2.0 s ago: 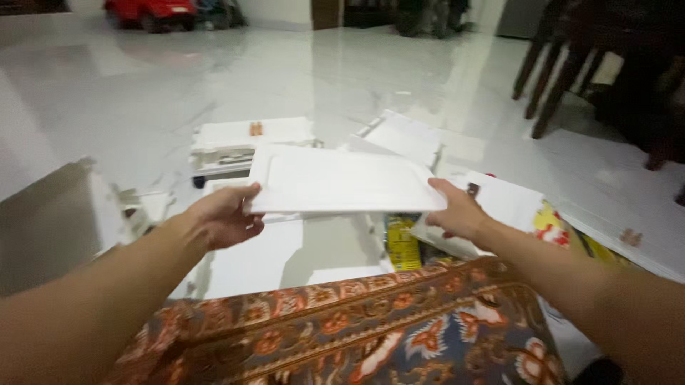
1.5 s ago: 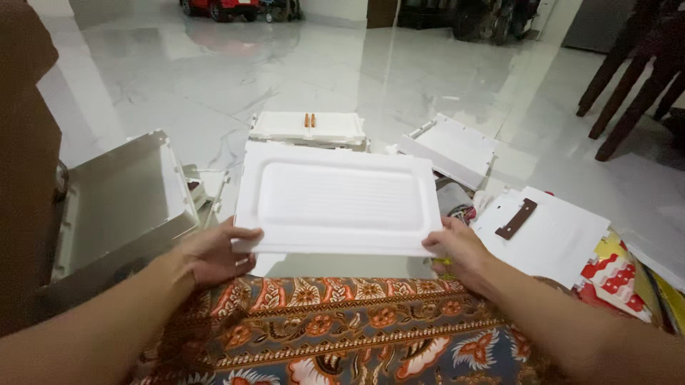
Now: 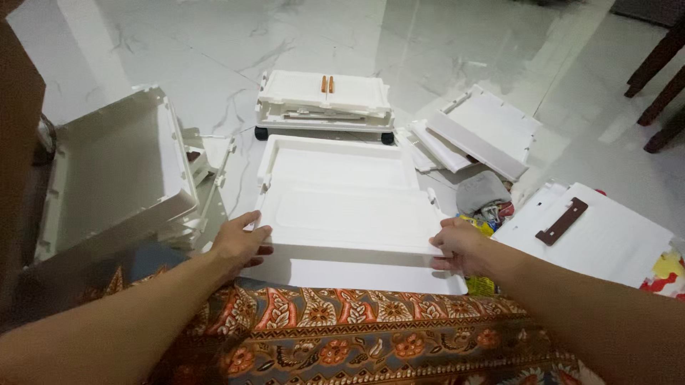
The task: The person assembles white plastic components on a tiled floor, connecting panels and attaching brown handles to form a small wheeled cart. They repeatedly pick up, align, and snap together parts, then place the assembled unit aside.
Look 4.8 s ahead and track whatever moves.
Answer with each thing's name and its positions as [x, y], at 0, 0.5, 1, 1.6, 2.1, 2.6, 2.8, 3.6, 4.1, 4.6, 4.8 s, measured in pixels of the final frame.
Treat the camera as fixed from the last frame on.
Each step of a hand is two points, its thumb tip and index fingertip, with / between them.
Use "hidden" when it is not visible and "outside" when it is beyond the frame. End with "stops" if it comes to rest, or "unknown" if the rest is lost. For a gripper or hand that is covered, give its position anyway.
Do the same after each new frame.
white rectangular ribbed panel: [349, 218] [350, 221] [351, 221] [351, 220] [350, 221] [350, 184] [353, 161] [353, 155] [355, 201] [346, 225] [346, 225]
left hand: [268, 229]/[258, 214] [276, 234]/[257, 217] [268, 228]/[260, 225] [268, 228]/[262, 217] [294, 249]/[265, 227] [271, 175]/[256, 162] [273, 147]/[263, 139] [269, 150]/[268, 132] [280, 205]/[281, 205] [283, 254]/[291, 261] [290, 254]/[292, 264]
right hand: [432, 242]/[439, 231] [431, 241]/[440, 227] [436, 242]/[440, 231] [433, 239]/[435, 223] [423, 268]/[435, 224] [437, 189]/[438, 178] [445, 151]/[447, 140] [439, 149]/[446, 124] [433, 215]/[442, 203] [426, 263]/[432, 266] [430, 264]/[443, 276]

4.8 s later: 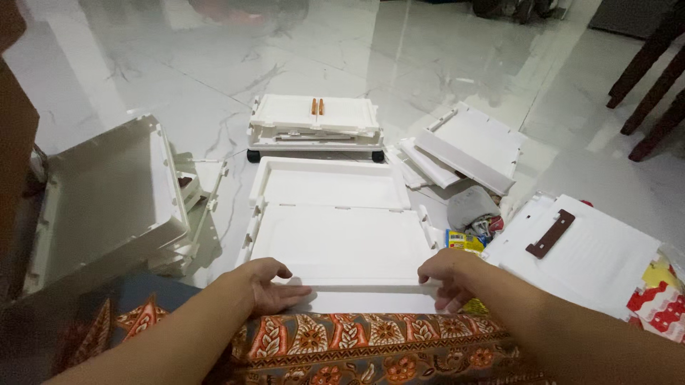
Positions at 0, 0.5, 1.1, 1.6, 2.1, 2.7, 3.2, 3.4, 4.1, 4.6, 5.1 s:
white rectangular ribbed panel: [340, 244] [343, 259] stops
white double-door panel with orange handles: hidden hidden outside outside outside outside outside outside outside [544, 142] [424, 159]
left hand: [283, 275]/[286, 285] [292, 270]/[280, 292] [420, 215]/[402, 201] [523, 224]/[520, 206] [598, 247]/[614, 212] [598, 259]/[609, 231] [590, 250]/[594, 222] [585, 246]/[587, 217] [620, 185]/[561, 180] [338, 215]/[325, 220] [116, 261]/[99, 282]
right hand: [424, 281]/[438, 293] [435, 278]/[446, 276] [506, 250]/[514, 239] [684, 272]/[680, 278] outside outside outside outside outside [605, 176]/[593, 175] [482, 180]/[472, 182]

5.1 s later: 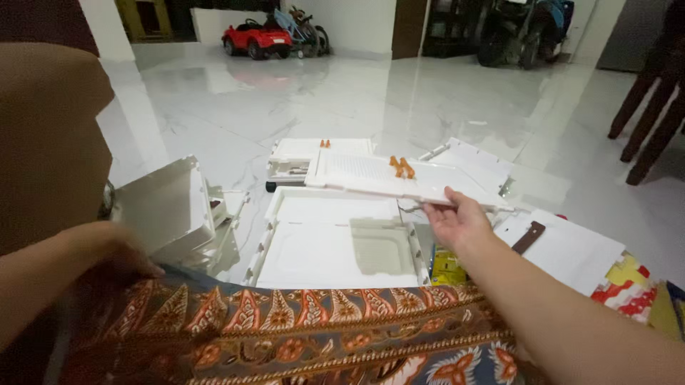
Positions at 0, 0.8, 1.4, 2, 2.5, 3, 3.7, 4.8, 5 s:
white double-door panel with orange handles: [402, 176] [353, 203] [348, 229] [354, 163] [344, 163] [357, 220] [349, 224] [343, 264] [344, 267]
left hand: [167, 259]/[153, 278] [209, 263]/[196, 298] [272, 249]/[267, 242] [314, 225]/[320, 229] [285, 178]/[237, 163] [281, 175]/[282, 185] [270, 201]/[267, 201] [277, 279]/[265, 247] [277, 283]/[267, 252]
right hand: [452, 191]/[445, 194] [400, 214]/[394, 213] [423, 250]/[416, 263] [357, 196]/[355, 198] [384, 158]/[386, 146] [394, 179]/[402, 168] [416, 230]/[422, 222] [412, 276]/[427, 273] [417, 290]/[426, 266]

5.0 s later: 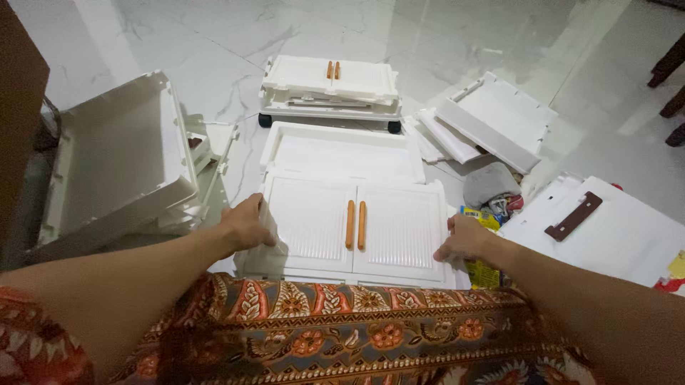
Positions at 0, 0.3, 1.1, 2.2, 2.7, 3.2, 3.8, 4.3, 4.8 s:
white rectangular ribbed panel: [375, 214] [375, 214] [375, 214] [375, 214] [375, 214] [375, 214] [375, 214] [354, 213] [357, 207]
white double-door panel with orange handles: [355, 229] [355, 231] [358, 226] [367, 254] [369, 254] [366, 261] [365, 271] [363, 283] [365, 269]
left hand: [275, 243]/[262, 203] [275, 245]/[260, 203] [299, 155]/[286, 155] [375, 205]/[343, 206] [337, 227]/[336, 217] [311, 220]/[325, 207] [316, 259]/[352, 210] [321, 257]/[378, 235] [342, 221]/[372, 213]
right hand: [435, 257]/[448, 229] [438, 259]/[450, 231] [450, 238]/[466, 222] [399, 206]/[404, 214] [411, 223]/[400, 235] [414, 238]/[405, 240] [412, 249]/[397, 252] [412, 251]/[395, 251] [410, 225]/[397, 225]

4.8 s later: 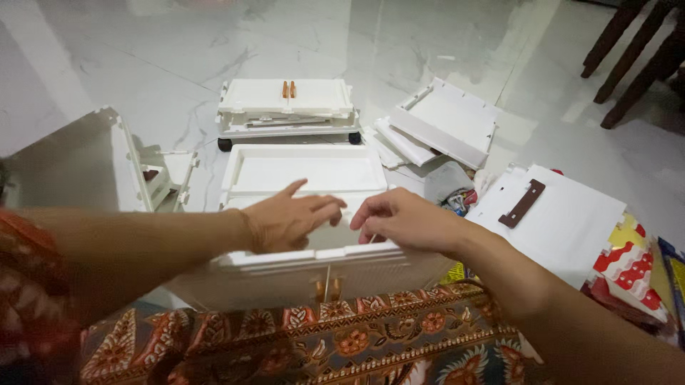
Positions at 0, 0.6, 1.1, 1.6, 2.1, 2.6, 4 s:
white rectangular ribbed panel: [310, 219] [315, 152] [309, 207] [327, 197] hidden hidden hidden
white double-door panel with orange handles: [327, 278] [325, 265] [328, 264] [323, 258] [320, 250] stops
left hand: [305, 234]/[333, 223] [286, 160]/[297, 112] [308, 209]/[311, 196] [312, 216]/[305, 218] [314, 171]/[305, 184] [301, 282]/[295, 215] [260, 306]/[207, 247]
right hand: [366, 230]/[355, 232] [359, 202]/[362, 212] [361, 240]/[366, 236] [363, 227]/[355, 221] [354, 210]/[345, 195] [353, 218]/[336, 193] [402, 295]/[415, 228]

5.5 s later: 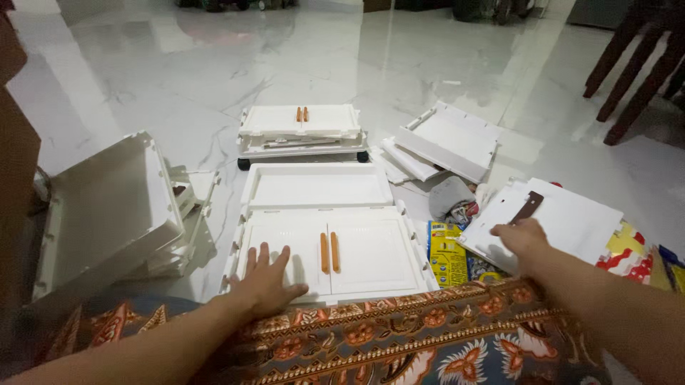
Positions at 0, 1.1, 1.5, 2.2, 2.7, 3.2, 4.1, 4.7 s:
white side panel with dark brown handle: [557, 225] [554, 228] [536, 187] [309, 199] [314, 230] [330, 235] [319, 224] [287, 232]
left hand: [308, 291]/[286, 247] [413, 259]/[405, 210] [422, 225]/[391, 213] [280, 164]/[290, 178] [301, 177]/[307, 197] [318, 177]/[319, 200] [312, 173]/[313, 181] [334, 154]/[315, 161]
right hand: [490, 233]/[509, 234] [582, 239]/[614, 254] [564, 190]/[558, 194] [353, 170]/[374, 158] [303, 180]/[311, 205] [322, 178]/[323, 203] [322, 200]/[334, 162] [331, 168]/[328, 161]

